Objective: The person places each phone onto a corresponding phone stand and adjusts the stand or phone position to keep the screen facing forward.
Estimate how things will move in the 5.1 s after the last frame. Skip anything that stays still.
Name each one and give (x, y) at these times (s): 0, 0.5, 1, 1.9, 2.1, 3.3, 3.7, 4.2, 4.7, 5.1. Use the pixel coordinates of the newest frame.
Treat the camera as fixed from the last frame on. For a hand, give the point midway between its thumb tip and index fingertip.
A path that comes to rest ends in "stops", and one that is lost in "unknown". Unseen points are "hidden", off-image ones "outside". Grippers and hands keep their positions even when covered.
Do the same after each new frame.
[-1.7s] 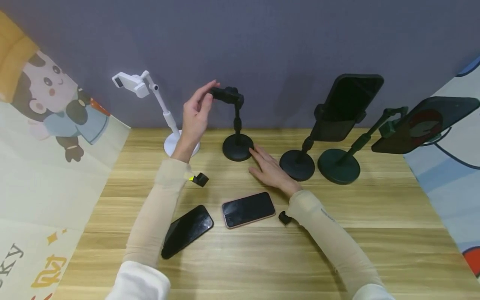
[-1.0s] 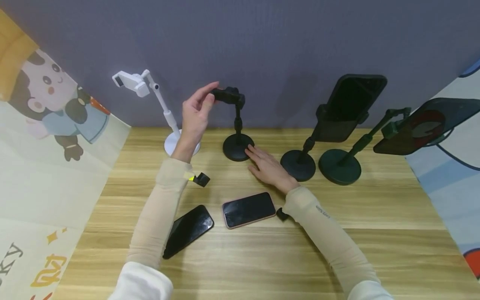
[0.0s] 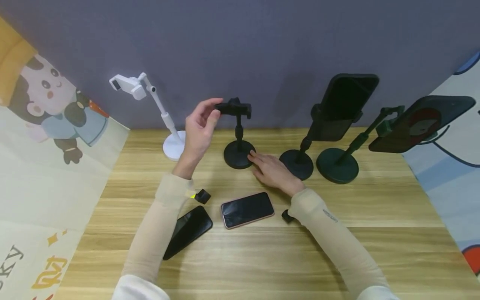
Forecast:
black phone stand with round base: (239, 133) (244, 138) (246, 142) stops
left hand: (222, 104) (228, 113) (234, 119) (235, 120) (236, 121) (230, 129) (229, 155) (232, 180) (233, 192) (231, 195)
right hand: (252, 164) (257, 169) (261, 173) (261, 175) (262, 175) (264, 177) (259, 182) (252, 193) (240, 206) (231, 215)

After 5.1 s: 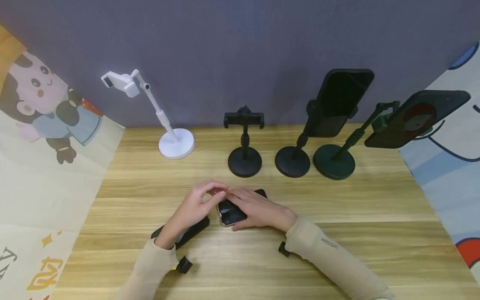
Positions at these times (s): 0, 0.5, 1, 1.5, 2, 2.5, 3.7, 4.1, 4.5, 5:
phone in pink case: (242, 208) (242, 207) (242, 209) (243, 209) (244, 203) (245, 197) (245, 193) (249, 192) (255, 181) (260, 169)
left hand: (228, 193) (228, 194) (226, 192) (224, 188) (224, 187) (225, 184) (221, 125) (221, 125) (218, 139) (239, 170)
right hand: (228, 213) (224, 214) (225, 217) (227, 212) (229, 203) (233, 195) (239, 191) (246, 185) (255, 172) (264, 157)

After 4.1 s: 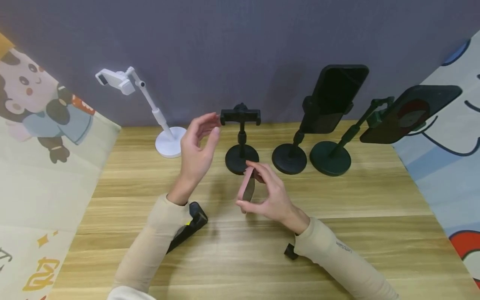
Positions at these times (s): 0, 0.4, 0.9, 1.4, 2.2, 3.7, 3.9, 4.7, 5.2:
phone in pink case: (247, 189) (252, 178) (257, 166) (257, 163) (257, 165) (253, 172) (253, 171) (253, 150) (249, 129)
left hand: (218, 122) (215, 137) (237, 168) (252, 179) (252, 178) (229, 112) stops
right hand: (243, 182) (252, 169) (261, 153) (262, 148) (261, 150) (254, 157) (253, 158) (250, 141) (245, 119)

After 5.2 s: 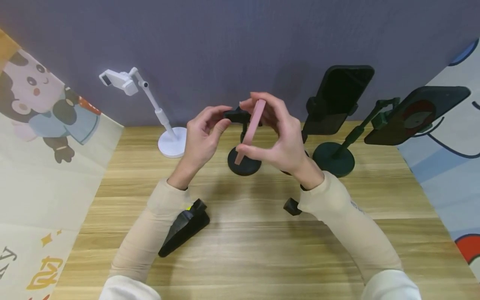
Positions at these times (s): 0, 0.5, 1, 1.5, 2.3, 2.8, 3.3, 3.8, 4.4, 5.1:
phone in pink case: (251, 130) (251, 126) (248, 124) (247, 122) (249, 117) stops
right hand: (248, 120) (247, 115) (243, 108) (242, 105) (245, 95) (246, 93) (245, 90) (245, 89) stops

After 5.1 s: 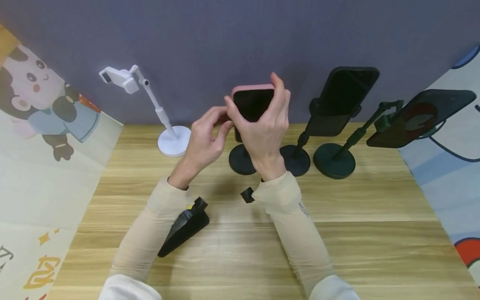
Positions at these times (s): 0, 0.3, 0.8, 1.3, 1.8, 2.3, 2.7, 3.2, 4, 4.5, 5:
right hand: (252, 87) (251, 88) (250, 89) (260, 90) (267, 106) (266, 111) (266, 111) (265, 112) (264, 113) (263, 110) (264, 109)

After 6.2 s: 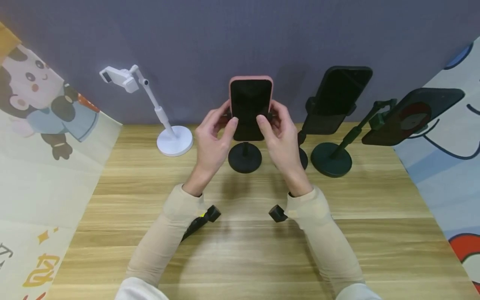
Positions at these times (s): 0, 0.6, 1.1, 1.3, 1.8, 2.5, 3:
left hand: (235, 109) (220, 125) (205, 144) (198, 145) (171, 141) (114, 104) (80, 63)
right hand: (264, 108) (258, 133) (246, 161) (242, 172) (237, 197) (236, 206) (229, 202)

